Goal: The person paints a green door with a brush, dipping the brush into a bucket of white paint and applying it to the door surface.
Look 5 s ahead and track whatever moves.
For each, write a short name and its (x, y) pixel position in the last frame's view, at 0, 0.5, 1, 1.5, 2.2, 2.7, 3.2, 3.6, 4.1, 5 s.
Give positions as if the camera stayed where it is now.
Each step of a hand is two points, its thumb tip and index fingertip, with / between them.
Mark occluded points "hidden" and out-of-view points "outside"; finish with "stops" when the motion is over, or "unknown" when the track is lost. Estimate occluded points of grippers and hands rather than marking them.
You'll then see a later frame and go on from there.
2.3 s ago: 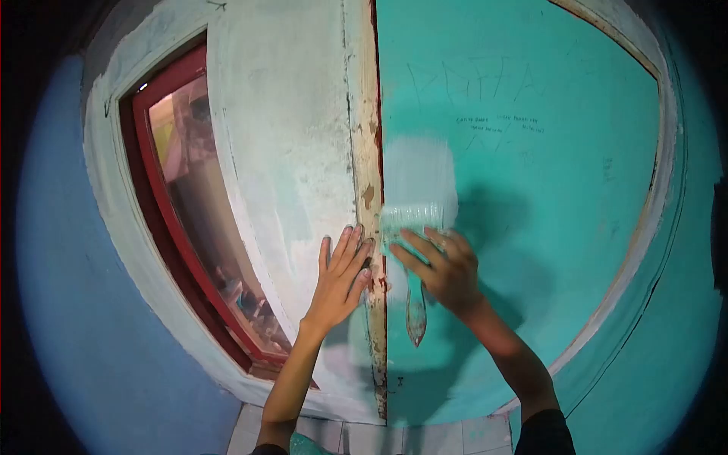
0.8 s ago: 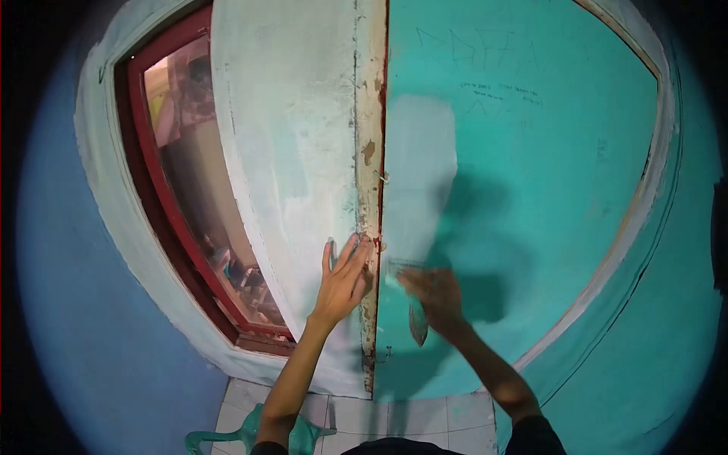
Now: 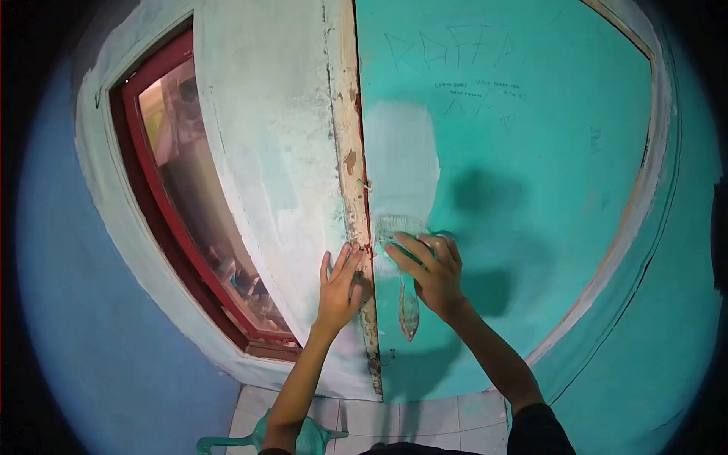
wide paintbrush with green-stained handle: (406, 264) (402, 294) (399, 149) (400, 262) (427, 258) (419, 255) (418, 256) (408, 229) (399, 244) (412, 262)
left hand: (354, 281)/(358, 249) (346, 264)/(352, 234) (343, 204)/(349, 169) (355, 219)/(355, 189) (371, 193)/(355, 162) (366, 192)/(357, 162) (363, 196)/(355, 172) (360, 197)/(354, 165) (349, 204)/(351, 176) (360, 253)/(357, 221)
right hand: (412, 260)/(389, 245) (408, 297)/(385, 279) (416, 140)/(381, 115) (413, 253)/(387, 249) (419, 256)/(415, 255) (410, 254)/(403, 257) (410, 255)/(402, 254) (406, 226)/(391, 220) (397, 238)/(383, 234) (419, 249)/(395, 240)

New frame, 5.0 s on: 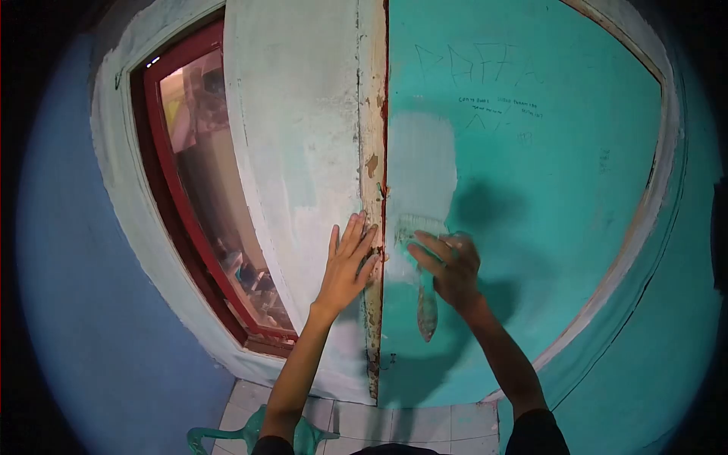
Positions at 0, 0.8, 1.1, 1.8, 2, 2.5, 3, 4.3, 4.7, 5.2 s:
wide paintbrush with green-stained handle: (424, 266) (410, 287) (400, 327) (402, 318) (408, 273) (398, 310) (399, 343) (402, 340) (404, 378) outside
left hand: (373, 255)/(373, 223) (381, 287)/(371, 237) (367, 285)/(366, 244) (361, 286)/(362, 249) (359, 278)/(360, 241) (357, 284)/(360, 250) (364, 291)/(366, 259) (371, 312)/(374, 281) (372, 370)/(370, 346) outside/(366, 447)
right hand: (431, 255)/(411, 243) (421, 278)/(399, 274) (408, 320)/(389, 313) (410, 322)/(394, 308) (418, 272)/(396, 256) (402, 314)/(391, 297) (410, 342)/(390, 335) (407, 341)/(390, 334) (412, 380)/(399, 365) outside/(397, 453)

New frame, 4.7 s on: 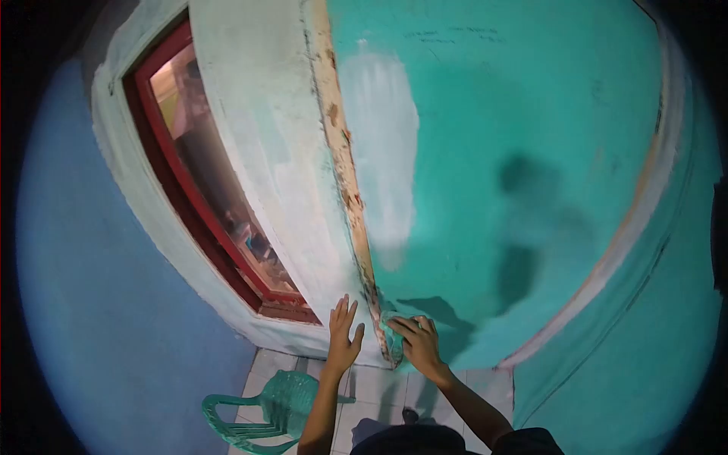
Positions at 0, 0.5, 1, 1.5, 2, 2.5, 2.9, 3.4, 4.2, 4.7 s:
wide paintbrush with green-stained handle: (395, 333) (382, 425) outside outside hidden outside outside outside outside outside
left hand: (361, 324)/(357, 299) (356, 423)/(358, 407) outside outside outside outside outside outside outside outside
right hand: (404, 337)/(389, 319) (386, 429)/(382, 414) outside outside unknown

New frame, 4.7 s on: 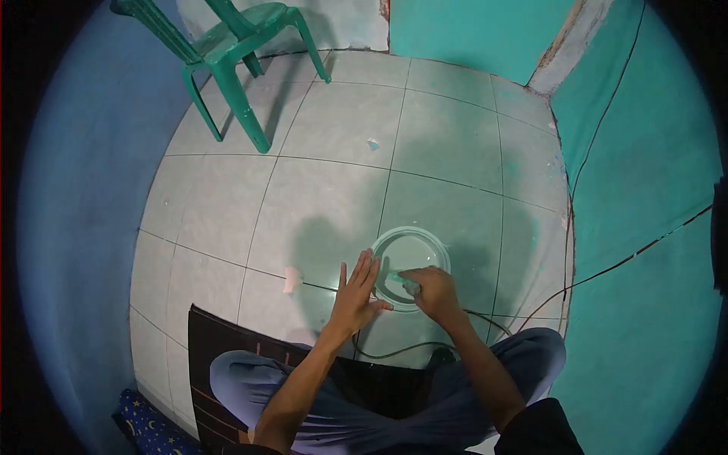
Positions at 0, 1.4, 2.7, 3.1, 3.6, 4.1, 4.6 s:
wide paintbrush with green-stained handle: (407, 284) (426, 275) (421, 287) stops
left hand: (388, 308)/(377, 254) (397, 274)/(382, 227) (390, 272)/(379, 237) (391, 271)/(383, 238) (391, 274)/(389, 243) (387, 273)/(386, 244) (385, 273)/(386, 245)
right hand: (410, 291)/(403, 271) (426, 279)/(416, 259) (423, 285)/(413, 265) (422, 284)/(413, 260) (426, 286)/(417, 263) (422, 286)/(413, 264) (417, 286)/(410, 264)

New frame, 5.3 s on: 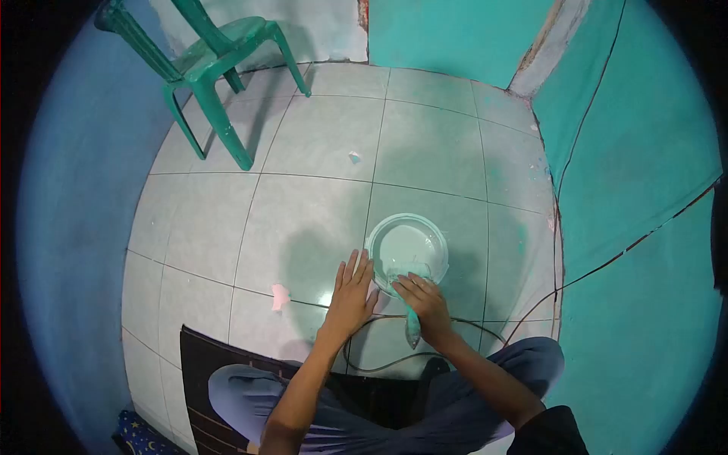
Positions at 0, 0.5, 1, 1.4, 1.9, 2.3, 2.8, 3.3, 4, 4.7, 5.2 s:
wide paintbrush with green-stained handle: (411, 298) (404, 295) (430, 251) hidden hidden hidden hidden hidden hidden hidden hidden
left hand: (376, 292)/(372, 259) (373, 279)/(369, 250) (367, 240)/(356, 200) unknown
right hand: (408, 302)/(398, 283) (404, 297)/(391, 278) (412, 260)/(403, 240) unknown

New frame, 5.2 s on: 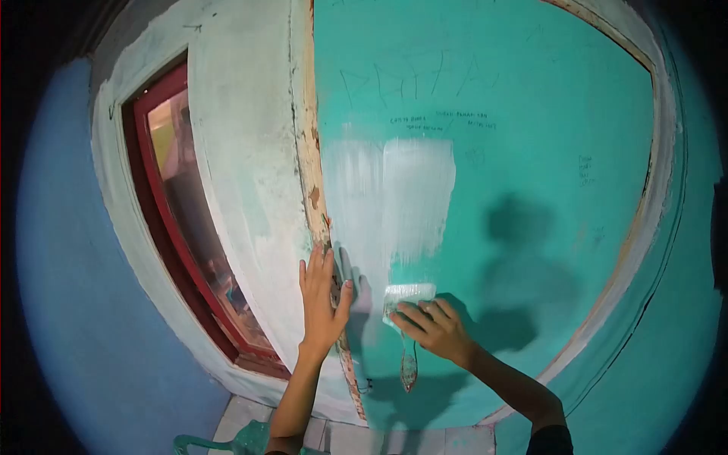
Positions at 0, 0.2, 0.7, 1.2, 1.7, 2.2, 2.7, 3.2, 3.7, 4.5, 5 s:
wide paintbrush with green-stained handle: (408, 325) (417, 292) (402, 347) (406, 295) (417, 284) (402, 339) (388, 294) (395, 280) (392, 369) (398, 349) (397, 377)
left hand: (347, 280)/(330, 247) (348, 288)/(332, 254) (350, 302)/(333, 271) (353, 306)/(334, 273) (351, 310)/(335, 275) (347, 311)/(334, 279) (339, 291)/(324, 257) (346, 309)/(334, 279) (347, 323)/(338, 294) (349, 336)/(340, 308) (351, 341)/(339, 308)
right hand: (415, 312)/(396, 306) (423, 286)/(399, 272) (412, 346)/(390, 337) (417, 288)/(392, 278) (426, 269)/(402, 258) (410, 339)/(386, 326) (399, 288)/(371, 281) (409, 269)/(380, 252) (402, 361)/(382, 354) (410, 345)/(389, 331) (406, 376)/(386, 367)

